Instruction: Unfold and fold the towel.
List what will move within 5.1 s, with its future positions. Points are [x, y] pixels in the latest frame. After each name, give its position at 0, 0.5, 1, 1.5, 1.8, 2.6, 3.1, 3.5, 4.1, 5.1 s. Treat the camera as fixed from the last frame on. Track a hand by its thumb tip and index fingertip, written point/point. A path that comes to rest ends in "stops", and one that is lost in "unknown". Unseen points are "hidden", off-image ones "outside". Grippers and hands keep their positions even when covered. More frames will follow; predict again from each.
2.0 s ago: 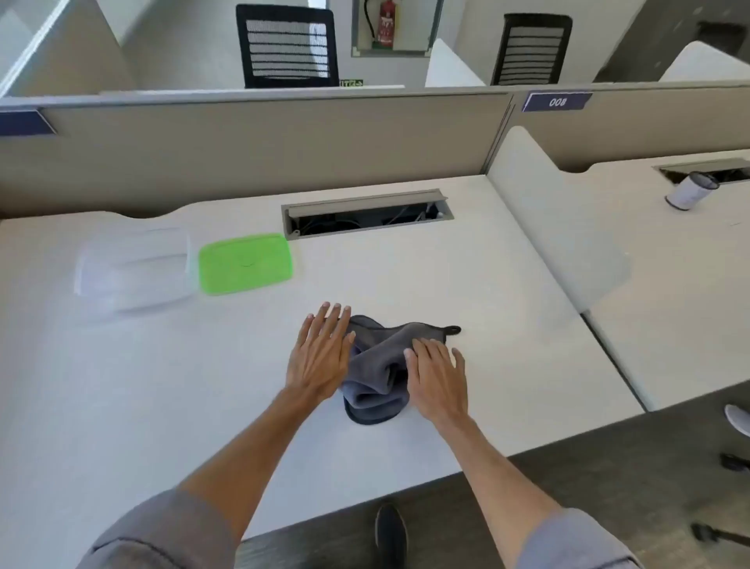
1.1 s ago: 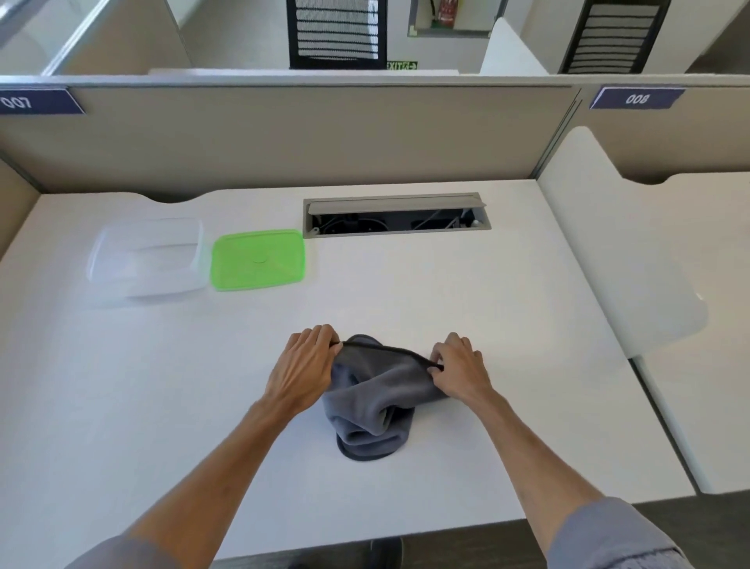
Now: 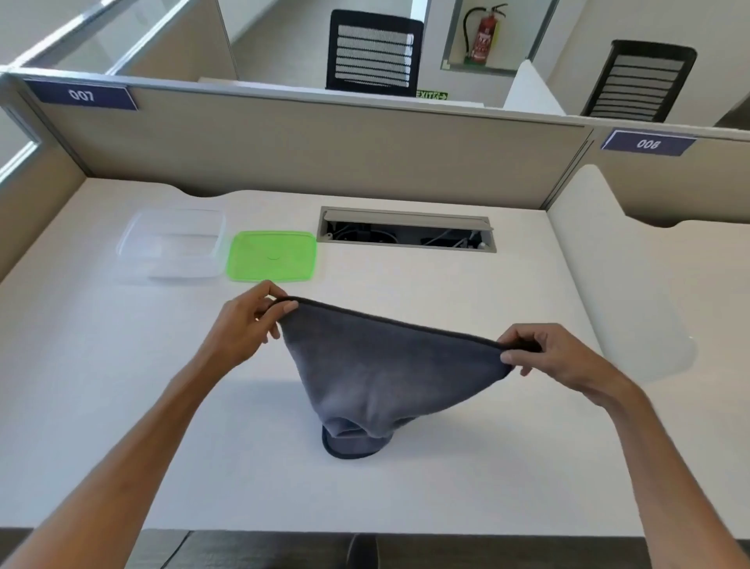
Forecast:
gray and green towel: [381, 370] [438, 345] [397, 340] [426, 218] [406, 323] [390, 389] [390, 388] [393, 364] [392, 343] [391, 342]
left hand: [291, 305]/[283, 310] [234, 278]/[239, 273] [298, 265]/[295, 271] [295, 170]/[293, 176] [284, 349]/[286, 345] [281, 471]/[291, 468] [293, 451]/[301, 449] [303, 362]/[303, 363] [314, 302]/[313, 305] [335, 361]/[336, 333]
right hand: [506, 360]/[500, 360] [610, 338]/[594, 323] [538, 294]/[533, 296] [581, 215]/[576, 212] [538, 361]/[534, 352] [504, 489]/[490, 472] [493, 465]/[483, 457] [495, 385]/[491, 377] [473, 321]/[471, 316] [457, 364]/[481, 367]

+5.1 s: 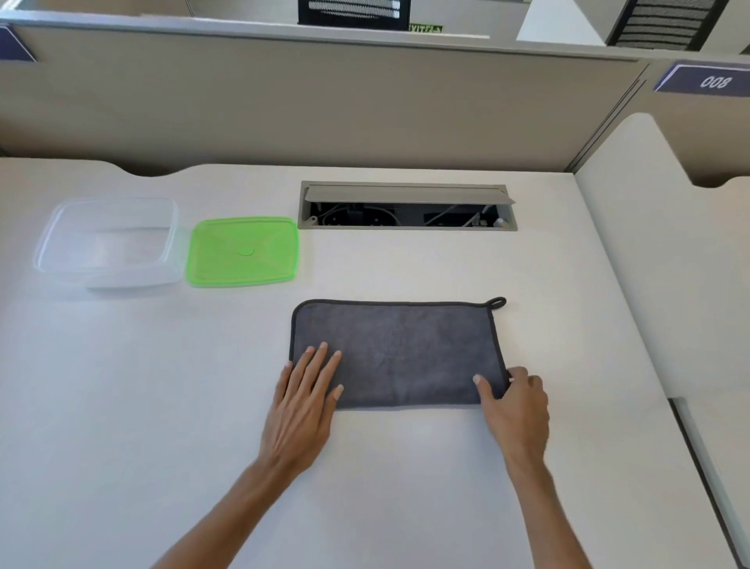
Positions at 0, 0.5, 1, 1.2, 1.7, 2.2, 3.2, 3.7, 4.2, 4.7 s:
gray and green towel: [398, 353] [400, 361] [384, 361] [375, 355] [352, 354] [340, 358] [346, 363] [358, 375] [354, 385] [349, 390]
left hand: [331, 388]/[331, 350] [356, 410]/[378, 375] [392, 381]/[401, 380] [380, 296]/[400, 327] [325, 325]/[326, 313] [305, 331]/[300, 327] [360, 328]/[370, 297] [341, 344]/[321, 326] [322, 373]/[308, 377] [307, 374]/[304, 364]
right hand: [480, 379]/[507, 380] [488, 391]/[496, 395] [447, 364]/[457, 349] [395, 380]/[395, 349] [400, 417]/[387, 368] [399, 423]/[371, 381] [372, 392]/[418, 375] [405, 376]/[424, 361] [389, 376]/[398, 382] [387, 388]/[387, 382]

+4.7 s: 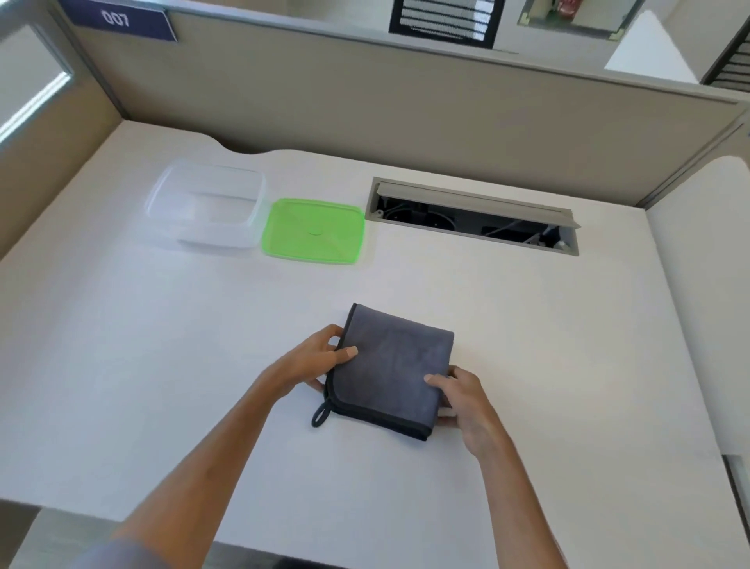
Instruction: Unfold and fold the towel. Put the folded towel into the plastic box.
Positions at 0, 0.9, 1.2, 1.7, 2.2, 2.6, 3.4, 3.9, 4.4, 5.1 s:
gray and green towel: [390, 371] [200, 190] [188, 156] [205, 173] [202, 190] [198, 201] [192, 196] [192, 200] [197, 216] [197, 210]
left hand: [355, 347]/[352, 339] [149, 171]/[163, 170] [146, 157]/[154, 142] [171, 179]/[171, 170] [165, 200]/[151, 179] [162, 213]/[146, 205] [168, 177]/[136, 191] [163, 172]/[159, 157] [165, 200]/[164, 188] [172, 197]/[168, 176]
right hand: [426, 376]/[426, 372] [249, 201]/[259, 191] [231, 169]/[239, 157] [234, 180]/[248, 172] [233, 196]/[249, 185] [233, 212]/[249, 195] [218, 196]/[241, 186] [223, 174]/[217, 159] [244, 199]/[232, 201] [241, 196]/[223, 177]

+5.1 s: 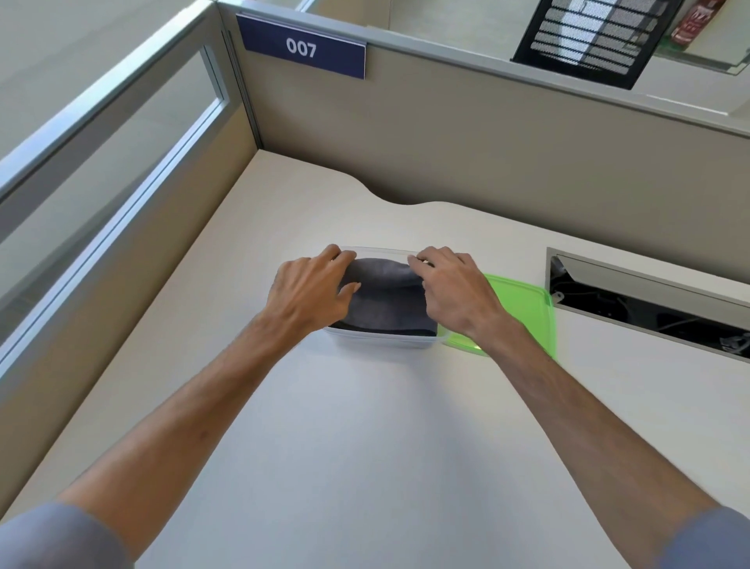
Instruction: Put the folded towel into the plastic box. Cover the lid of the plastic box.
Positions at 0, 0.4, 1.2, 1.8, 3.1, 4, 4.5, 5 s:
green plastic lid: [507, 313] [507, 313] [514, 321] [544, 340] [485, 301] [388, 292] stops
left hand: [356, 276]/[349, 248] [365, 263]/[358, 240] [489, 368]/[498, 352] [511, 365]/[516, 366] [383, 278]/[389, 270] [327, 271]/[317, 265] [329, 280]/[324, 272] [330, 247]/[323, 257]
right hand: [436, 282]/[411, 253] [488, 270]/[468, 247] [554, 363]/[544, 338] [566, 386]/[567, 379] [541, 246]/[543, 231] [442, 289]/[448, 288] [451, 298]/[447, 293] [455, 261]/[450, 276]

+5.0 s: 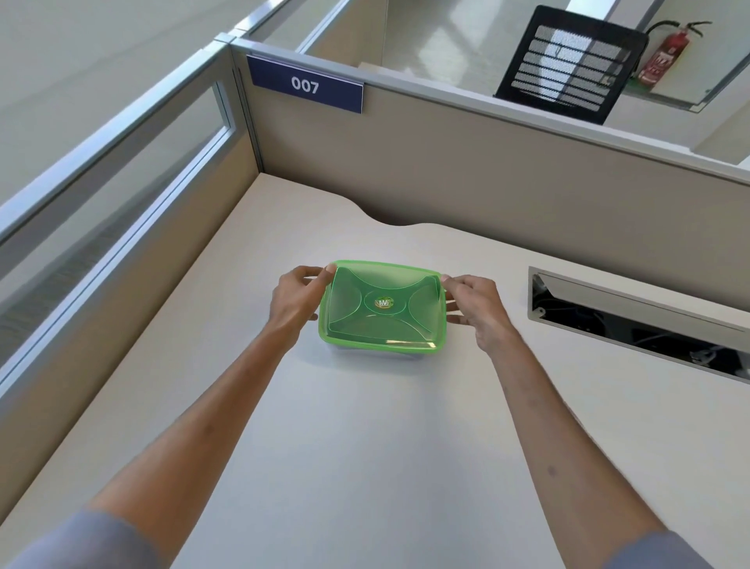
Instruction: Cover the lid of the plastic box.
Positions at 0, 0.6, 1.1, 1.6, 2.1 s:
left hand: [329, 263]/[322, 272] [330, 254]/[329, 267] [332, 251]/[330, 266] [331, 307]/[322, 309] [330, 303]/[324, 311]
right hand: [444, 277]/[440, 291] [434, 274]/[438, 279] [440, 270]/[441, 281] [440, 340]/[444, 339] [440, 343]/[444, 341]

